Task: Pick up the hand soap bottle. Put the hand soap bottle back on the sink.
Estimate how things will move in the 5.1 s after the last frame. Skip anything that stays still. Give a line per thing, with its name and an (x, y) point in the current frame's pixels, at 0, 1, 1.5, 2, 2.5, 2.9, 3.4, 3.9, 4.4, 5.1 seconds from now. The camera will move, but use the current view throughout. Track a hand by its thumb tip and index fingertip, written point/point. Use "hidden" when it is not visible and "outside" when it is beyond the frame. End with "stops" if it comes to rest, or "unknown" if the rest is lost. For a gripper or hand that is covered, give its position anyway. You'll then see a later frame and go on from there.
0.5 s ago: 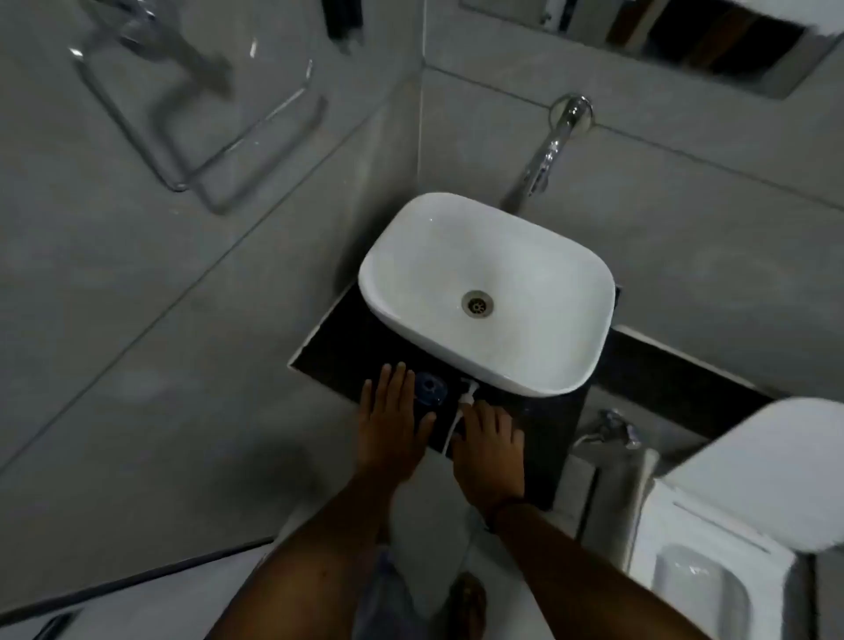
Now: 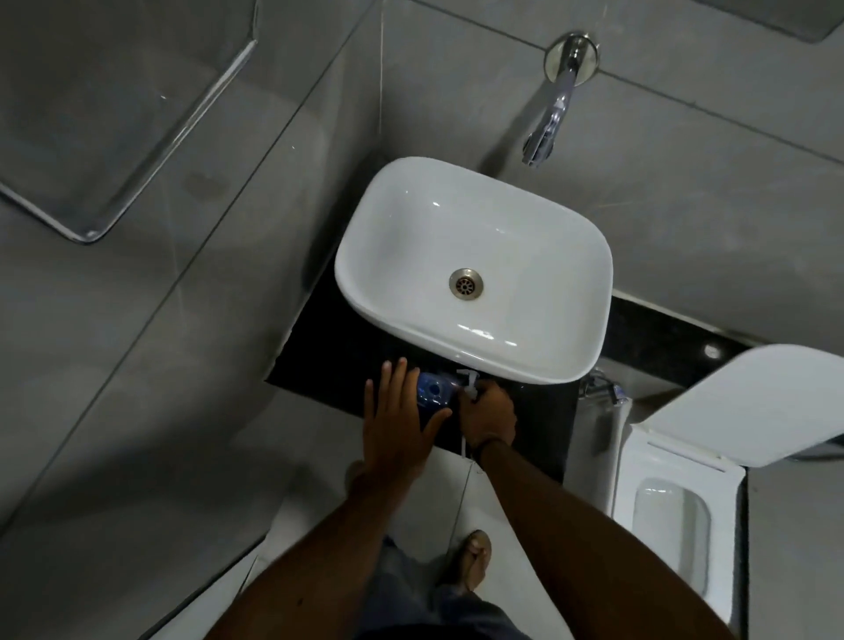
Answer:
blue hand soap bottle: (437, 392) (427, 394) (432, 392) (433, 393) (429, 393) (431, 392) (432, 394) (430, 395) (432, 394) (380, 366)
white soap pump top: (470, 385) (437, 382) (435, 383) (436, 388) (438, 390) (435, 389) (433, 389) (432, 389) (437, 389) (380, 358)
left hand: (448, 408)/(411, 371) (441, 405)/(412, 374) (432, 399)/(411, 375) (435, 403)/(412, 374) (436, 402)/(414, 377) (434, 398)/(413, 379) (444, 407)/(414, 374) (436, 401)/(414, 376) (447, 410)/(415, 377) (393, 377)/(362, 351)
right hand: (462, 388)/(469, 389) (434, 394)/(435, 376) (420, 413)/(450, 404) (418, 423)/(429, 379) (424, 399)/(434, 380) (414, 386)/(437, 391) (437, 414)/(438, 368) (428, 411)/(437, 375) (455, 396)/(448, 387) (403, 360)/(388, 360)

